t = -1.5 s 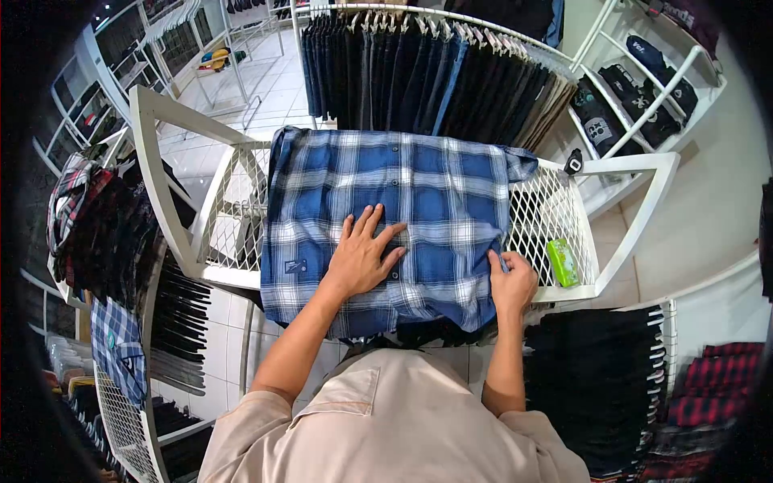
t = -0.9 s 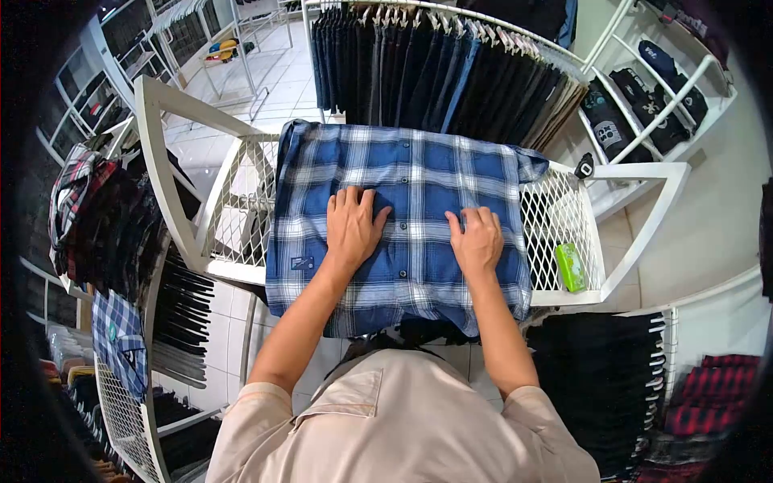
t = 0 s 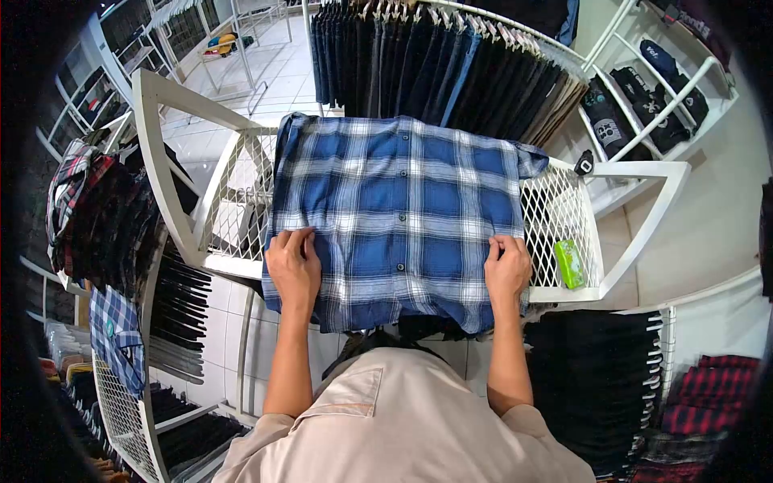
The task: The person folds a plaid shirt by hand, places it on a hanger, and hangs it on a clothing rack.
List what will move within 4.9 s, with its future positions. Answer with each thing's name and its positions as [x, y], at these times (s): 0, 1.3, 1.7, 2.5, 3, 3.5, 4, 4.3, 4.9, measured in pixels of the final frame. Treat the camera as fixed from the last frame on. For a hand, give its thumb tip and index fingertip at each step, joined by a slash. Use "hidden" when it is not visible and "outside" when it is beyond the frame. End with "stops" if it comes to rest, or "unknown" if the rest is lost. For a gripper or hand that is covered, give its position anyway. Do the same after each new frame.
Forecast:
left hand: [308, 239]/[308, 232] [351, 249]/[351, 242] [350, 248]/[348, 227] [389, 223]/[382, 197] [394, 207]/[381, 191] [394, 206]/[382, 177] [342, 291]/[345, 286] [346, 289]/[343, 287] [334, 341]/[326, 333]
right hand: [495, 239]/[498, 241] [474, 250]/[486, 241] [473, 255]/[492, 248] [503, 270]/[508, 269] [471, 229]/[479, 231] [466, 232]/[482, 209] [475, 294]/[476, 285] [467, 261]/[478, 256] [467, 304]/[473, 301]

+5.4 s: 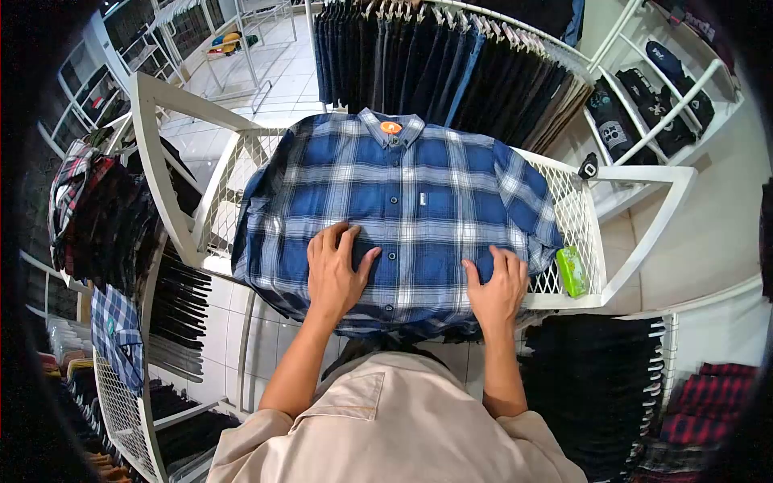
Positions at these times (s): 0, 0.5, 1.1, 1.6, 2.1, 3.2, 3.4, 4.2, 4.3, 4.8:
blue plaid shirt on white hanger: [393, 232] [393, 227] [371, 222] [391, 219] [388, 217] [349, 262] [336, 276] [454, 366] [463, 363] [523, 373]
left hand: [376, 250]/[356, 228] [384, 222]/[362, 204] [404, 233]/[387, 189] [411, 205]/[388, 173] [410, 205]/[393, 176] [293, 133]/[275, 114] [248, 126]/[229, 102] [480, 315]/[459, 235] [518, 292]/[493, 245] [523, 335]/[497, 319]
right hand: [470, 261]/[493, 250] [437, 185]/[443, 170] [393, 132]/[385, 131] [404, 130]/[406, 125] [399, 87]/[397, 91] [434, 57]/[472, 29] [520, 210]/[550, 185] [575, 329]/[597, 321] [574, 325]/[590, 311] [558, 268]/[575, 244]

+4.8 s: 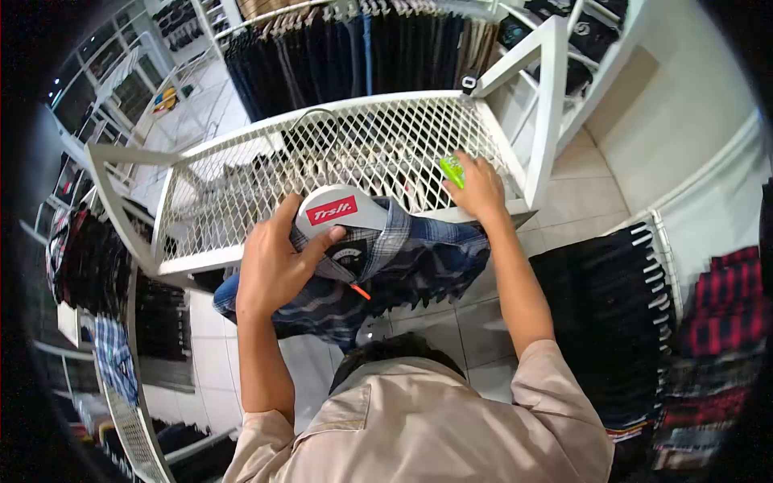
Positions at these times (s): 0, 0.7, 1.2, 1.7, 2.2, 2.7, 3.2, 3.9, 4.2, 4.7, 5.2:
blue plaid shirt on white hanger: [368, 280] [378, 389] [390, 432] [418, 439] [504, 398] [496, 364] [492, 366] [487, 350] [468, 358] [461, 397] [458, 406]
lime green clothes brush: [453, 170] [479, 355] [475, 421] [533, 401] [435, 393] [390, 402] [389, 404] [397, 398] [573, 342] [575, 355] [578, 357]
left hand: [338, 231]/[308, 222] [435, 341]/[410, 318] [423, 402]/[412, 379] [489, 420]/[481, 373] [554, 343]/[535, 338] [549, 290]/[544, 290] [529, 284]/[530, 282] [513, 255]/[518, 252] [506, 278]/[511, 274] [524, 357]/[510, 334] [506, 370]/[479, 348]
right hand: [447, 181]/[460, 152] [458, 350]/[516, 345] [450, 412]/[507, 427] [501, 392]/[570, 403] [414, 397]/[462, 392] [404, 406]/[399, 400] [399, 405]/[402, 394] [402, 397]/[413, 393] [540, 337]/[599, 332] [551, 356]/[618, 342] [556, 358]/[616, 345]

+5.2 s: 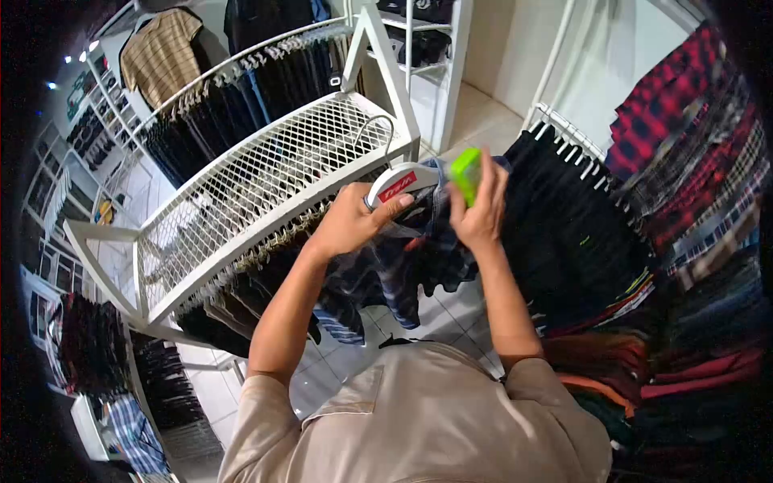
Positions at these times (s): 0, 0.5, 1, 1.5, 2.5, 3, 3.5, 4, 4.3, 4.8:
blue plaid shirt on white hanger: [399, 263] [444, 274] [464, 280] [486, 221] [441, 208] [448, 250] [452, 214] [412, 216] [379, 239] [351, 240]
lime green clothes brush: [465, 174] [529, 250] [522, 251] [576, 176] [552, 142] [426, 181] [386, 242] [518, 132] [440, 156] [363, 185]
left hand: [406, 201]/[387, 209] [468, 241]/[459, 219] [520, 193]/[494, 173] [470, 163]/[471, 188] [417, 115]/[431, 137] [415, 121]/[427, 140] [406, 126]/[416, 149] [367, 142]/[382, 157] [370, 155]/[380, 171] [349, 121]/[362, 138]
right hand: [448, 184]/[486, 147] [516, 285]/[508, 241] [495, 268]/[518, 236] [567, 170]/[589, 172] [533, 134]/[571, 133] [406, 203]/[448, 160] [374, 262]/[398, 220] [497, 129]/[531, 123] [419, 167]/[458, 133] [341, 205]/[370, 165]

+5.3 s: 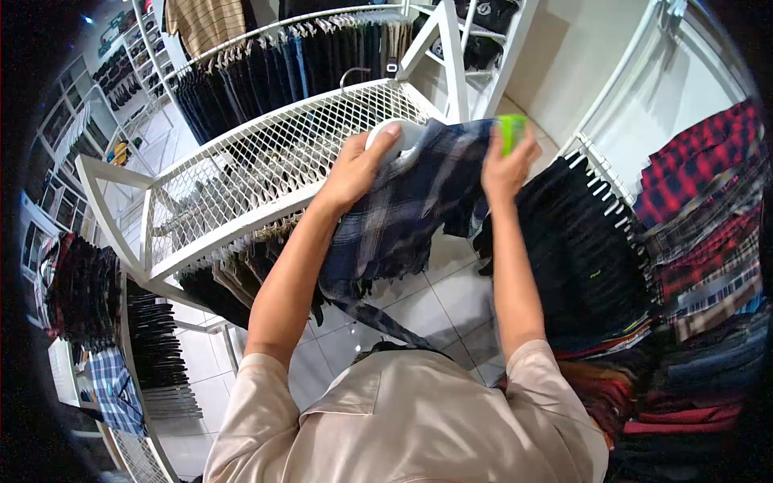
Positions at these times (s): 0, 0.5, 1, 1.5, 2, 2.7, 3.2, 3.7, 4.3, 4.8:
blue plaid shirt on white hanger: [405, 211] [381, 221] [375, 254] [416, 252] [572, 215] [676, 147] [695, 114] [710, 134] [702, 151] [720, 127]
lime green clothes brush: [511, 133] [477, 146] [396, 131] [404, 131] [404, 131] [404, 131] [404, 131] [404, 131] [404, 131] hidden
left hand: [397, 129]/[405, 146] [346, 160]/[356, 174] [383, 202]/[386, 205] [460, 166]/[478, 160] [634, 158]/[628, 139] [706, 107]/[695, 81] [684, 143]/[693, 112] [696, 160]/[706, 135] [721, 136]/[733, 120] [716, 146]/[731, 131]
right hand: [493, 129]/[527, 123] [464, 145]/[489, 133] [394, 139]/[405, 117] [437, 261]/[471, 230] [595, 244]/[623, 214] [720, 92]/[724, 79] unknown

